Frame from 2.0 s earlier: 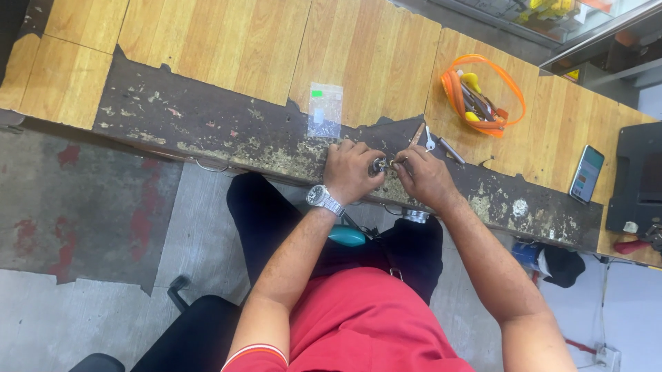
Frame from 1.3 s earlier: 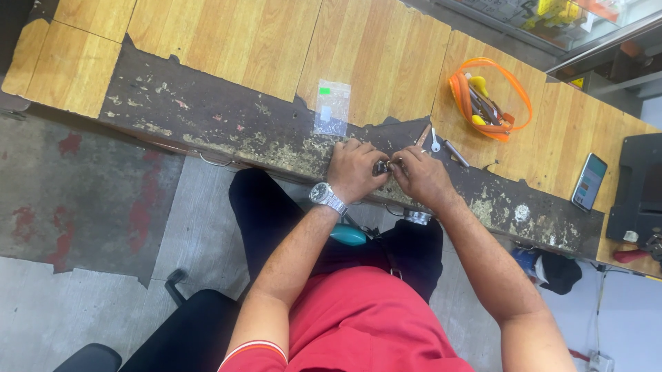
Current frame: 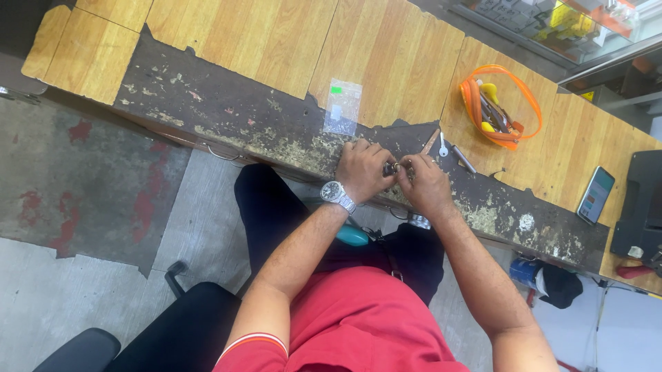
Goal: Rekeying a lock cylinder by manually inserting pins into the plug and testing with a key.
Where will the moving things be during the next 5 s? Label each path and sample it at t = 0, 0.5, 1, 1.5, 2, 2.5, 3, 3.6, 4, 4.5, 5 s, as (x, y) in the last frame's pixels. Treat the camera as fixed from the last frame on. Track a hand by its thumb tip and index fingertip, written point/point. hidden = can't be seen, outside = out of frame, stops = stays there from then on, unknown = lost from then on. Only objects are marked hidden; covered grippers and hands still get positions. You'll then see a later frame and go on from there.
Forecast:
right hand: (401, 166)/(403, 165) (400, 168)/(403, 166) (400, 168)/(403, 165) (400, 169)/(403, 165) (401, 167)/(403, 164) (402, 170)/(403, 167) (405, 173)/(406, 166) (394, 178)/(399, 174) stops

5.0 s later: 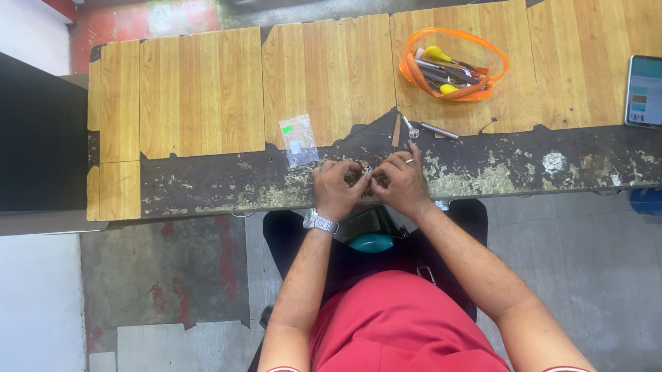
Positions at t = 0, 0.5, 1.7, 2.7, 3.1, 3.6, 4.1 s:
right hand: (374, 179)/(377, 175) (387, 172)/(385, 165) (366, 164)/(367, 162) (369, 168)/(371, 165) (367, 170)/(371, 168) (371, 174)/(373, 171) (370, 172)/(368, 169)

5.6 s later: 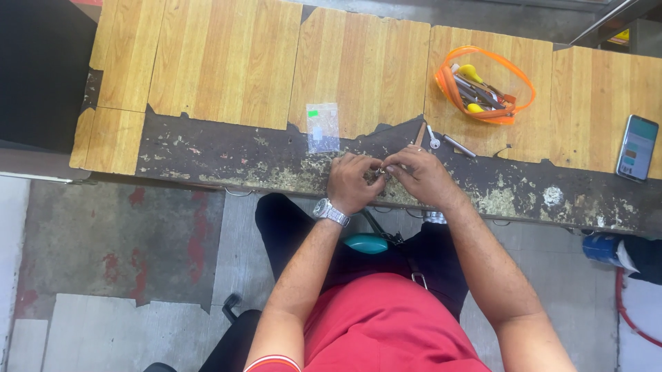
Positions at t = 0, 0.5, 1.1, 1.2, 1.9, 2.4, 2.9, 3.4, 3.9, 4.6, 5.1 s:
left hand: (385, 174)/(381, 165) (381, 175)/(381, 165) (385, 175)/(381, 167) (386, 175)/(381, 168) (386, 175)/(378, 171) (387, 182)/(378, 180) (388, 181)/(380, 177) (390, 184)/(383, 179) (391, 183)/(381, 177) (390, 182)/(387, 173) (392, 183)/(388, 173)
right hand: (387, 167)/(382, 164) (389, 168)/(385, 166) (390, 166)/(387, 163) (389, 166)/(386, 163) (389, 165)/(384, 162) (389, 166)/(384, 164) (395, 168)/(392, 164) (392, 175)/(391, 172) (392, 174)/(391, 170) (395, 170)/(395, 167) (397, 169)/(397, 167)

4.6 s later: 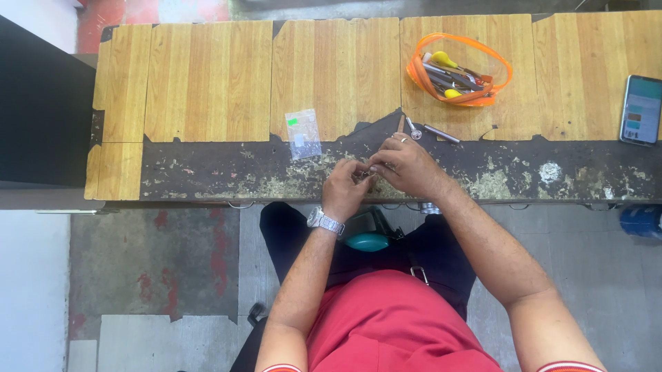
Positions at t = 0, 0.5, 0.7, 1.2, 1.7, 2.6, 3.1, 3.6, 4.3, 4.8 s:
right hand: (372, 166)/(372, 163) (373, 165)/(373, 163) (373, 165)/(374, 163) (372, 165)/(373, 162) (368, 166)/(368, 163) (379, 180)/(377, 172) (379, 179)/(376, 172) (379, 178)/(378, 171) (377, 172)/(376, 169) (376, 181)/(374, 167)

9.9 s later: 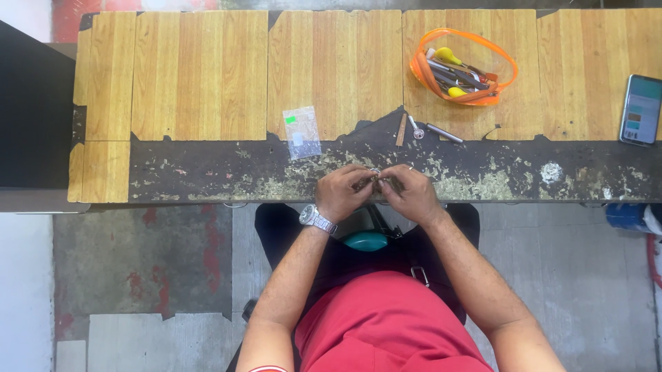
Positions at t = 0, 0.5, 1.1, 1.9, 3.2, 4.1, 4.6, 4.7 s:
wooden-handled pick tool: (401, 129) (401, 129) (401, 129) (402, 126) (396, 145) (404, 154) stops
right hand: (382, 181)/(382, 176) (382, 180)/(383, 176) (389, 184)/(384, 177) (394, 136)/(406, 137) (391, 153)/(385, 158) (395, 164)/(392, 166) stops

